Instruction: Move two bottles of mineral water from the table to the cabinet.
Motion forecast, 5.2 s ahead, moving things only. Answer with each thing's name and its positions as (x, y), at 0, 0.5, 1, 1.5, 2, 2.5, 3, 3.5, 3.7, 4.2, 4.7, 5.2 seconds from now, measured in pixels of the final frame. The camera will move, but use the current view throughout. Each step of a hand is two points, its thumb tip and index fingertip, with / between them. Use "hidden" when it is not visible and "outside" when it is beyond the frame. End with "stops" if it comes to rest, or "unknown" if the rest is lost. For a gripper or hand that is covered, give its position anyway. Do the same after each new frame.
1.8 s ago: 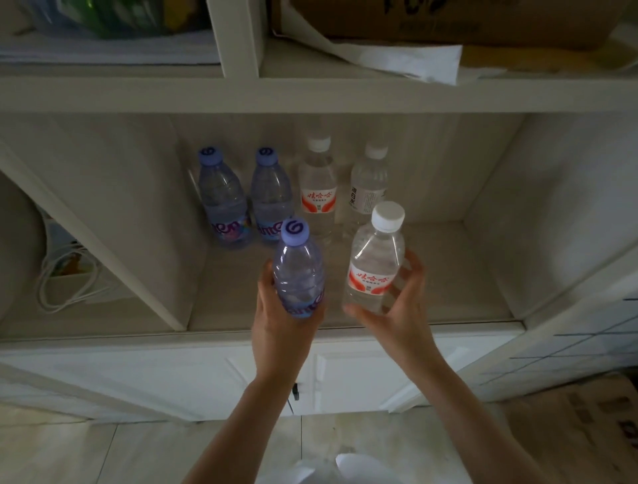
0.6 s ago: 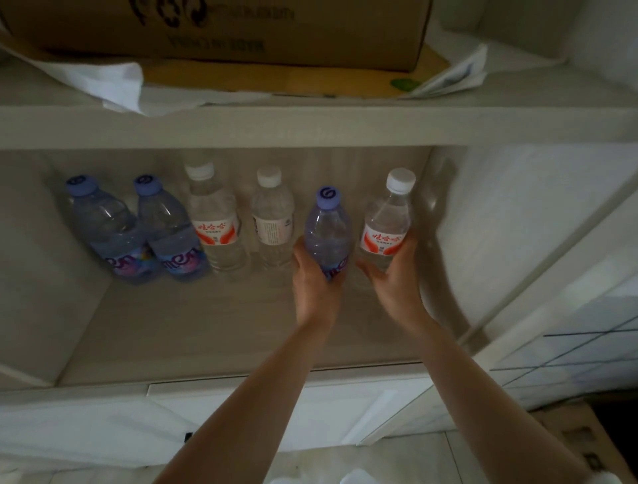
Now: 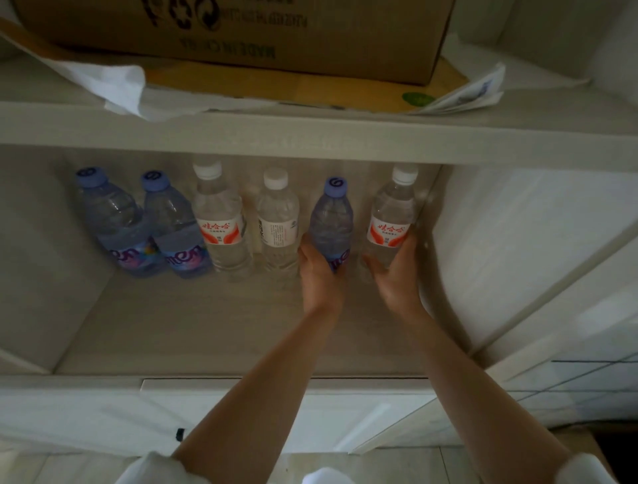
left hand: (351, 256)/(316, 235) (324, 285)/(299, 260) (159, 463)/(161, 439) unknown
right hand: (363, 258)/(401, 226) (362, 292)/(394, 270) (222, 407)/(220, 374) outside unknown

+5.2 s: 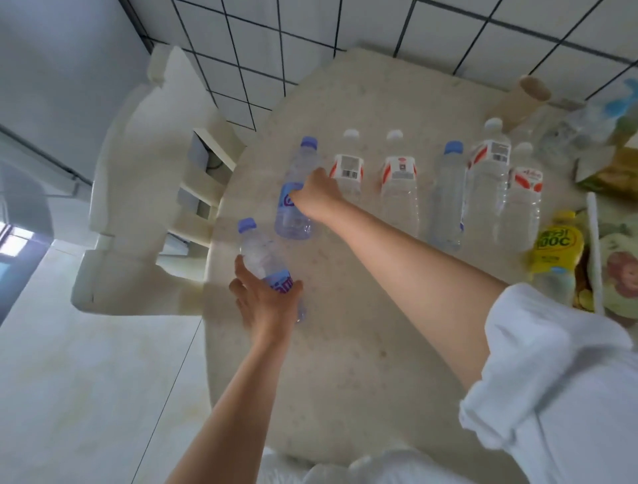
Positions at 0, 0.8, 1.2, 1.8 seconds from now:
blue Ganten water bottle: (269, 270) (258, 276) (261, 287) (383, 385)
blue Ganten water bottle: (297, 190) (294, 189) (306, 217) (463, 371)
left hand: (300, 282)/(239, 257) (284, 283)/(248, 258) (282, 298)/(265, 283) (416, 433)/(391, 386)
right hand: (299, 189)/(316, 180) (269, 192)/(311, 175) (280, 232)/(314, 202) (455, 403)/(484, 346)

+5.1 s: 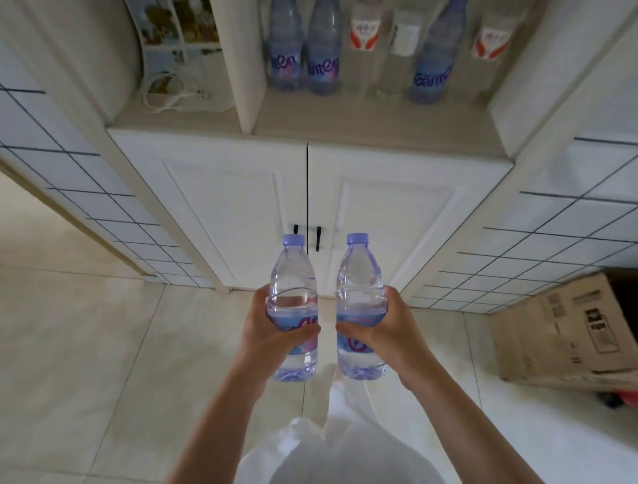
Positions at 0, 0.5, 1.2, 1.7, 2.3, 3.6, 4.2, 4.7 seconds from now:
blue Ganten water bottle: (293, 309) (311, 158) (283, 58) (283, 68) (283, 50) (283, 44) (283, 44) hidden
blue Ganten water bottle: (360, 308) (373, 148) (335, 49) (332, 58) (330, 54) (324, 46) (324, 46) hidden
left hand: (315, 336)/(288, 295) (332, 187)/(304, 155) (306, 91)/(279, 62) (303, 105)/(278, 65) (299, 83)/(269, 55) (281, 109)/(270, 84) (270, 210)/(267, 190) (252, 447)/(244, 435)
right hand: (333, 324)/(364, 289) (353, 170)/(374, 148) (311, 82)/(344, 56) (313, 99)/(341, 60) (313, 97)/(338, 69) (319, 106)/(334, 87) (313, 160)/(306, 151) (256, 353)/(240, 352)

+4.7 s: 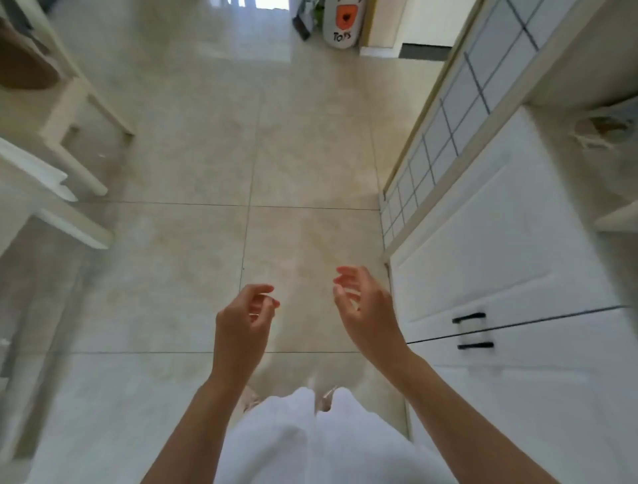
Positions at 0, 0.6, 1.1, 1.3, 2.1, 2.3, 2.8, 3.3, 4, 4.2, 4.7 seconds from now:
left hand: (266, 300)/(274, 291) outside outside outside outside outside outside outside outside outside outside
right hand: (337, 286)/(336, 272) (17, 356)/(20, 339) outside outside outside outside outside outside outside outside outside

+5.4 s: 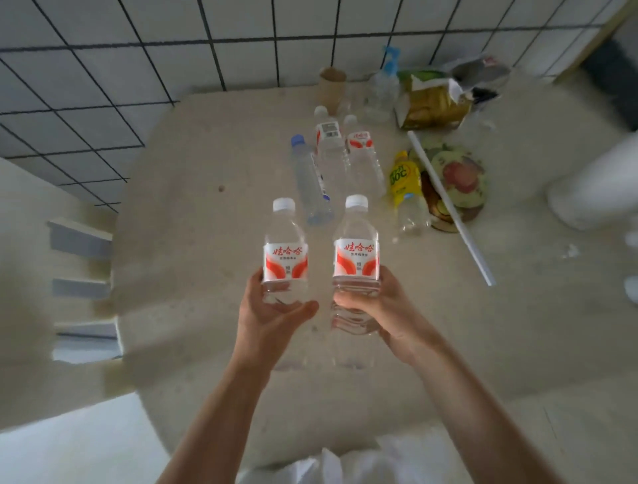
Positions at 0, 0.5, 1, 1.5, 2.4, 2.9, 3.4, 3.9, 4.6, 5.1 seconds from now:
clear red-label water bottle: (286, 279) (357, 309) (631, 458) outside outside hidden hidden hidden hidden hidden
clear red-label water bottle: (356, 277) (453, 328) outside outside outside hidden hidden hidden hidden hidden
left hand: (315, 308)/(284, 274) (386, 350)/(358, 305) outside/(636, 447) outside outside unknown
right hand: (333, 303)/(338, 284) (429, 347)/(427, 316) outside outside outside unknown

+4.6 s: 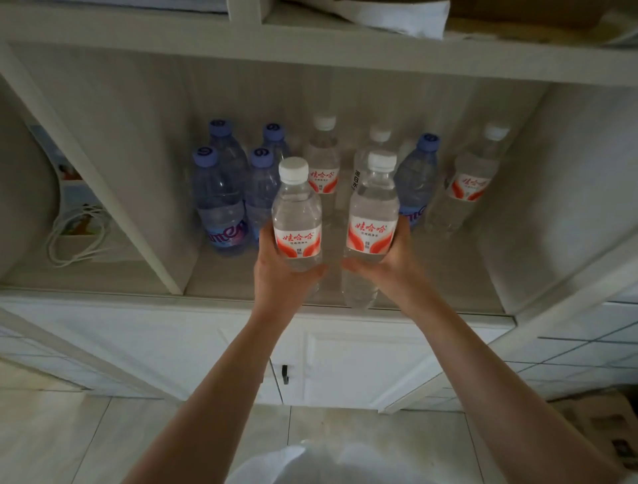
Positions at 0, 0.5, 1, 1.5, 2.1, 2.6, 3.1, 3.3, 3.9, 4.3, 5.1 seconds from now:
clear red-label water bottle: (297, 232) (306, 237) (317, 225) (326, 200) (326, 195) (332, 195) (332, 195) hidden hidden hidden hidden
clear red-label water bottle: (371, 229) (370, 237) (373, 234) (374, 201) (374, 199) (379, 200) (379, 200) hidden hidden hidden hidden
left hand: (330, 266)/(290, 223) (341, 273)/(298, 222) (334, 265)/(302, 226) (337, 245)/(303, 202) (334, 246)/(299, 203) (291, 307)/(287, 279) (197, 475)/(196, 453) outside unknown
right hand: (337, 262)/(374, 215) (335, 272)/(370, 227) (340, 268)/(371, 231) (340, 232)/(377, 204) (344, 240)/(378, 221) (331, 302)/(345, 277) (254, 418)/(244, 396) outside unknown

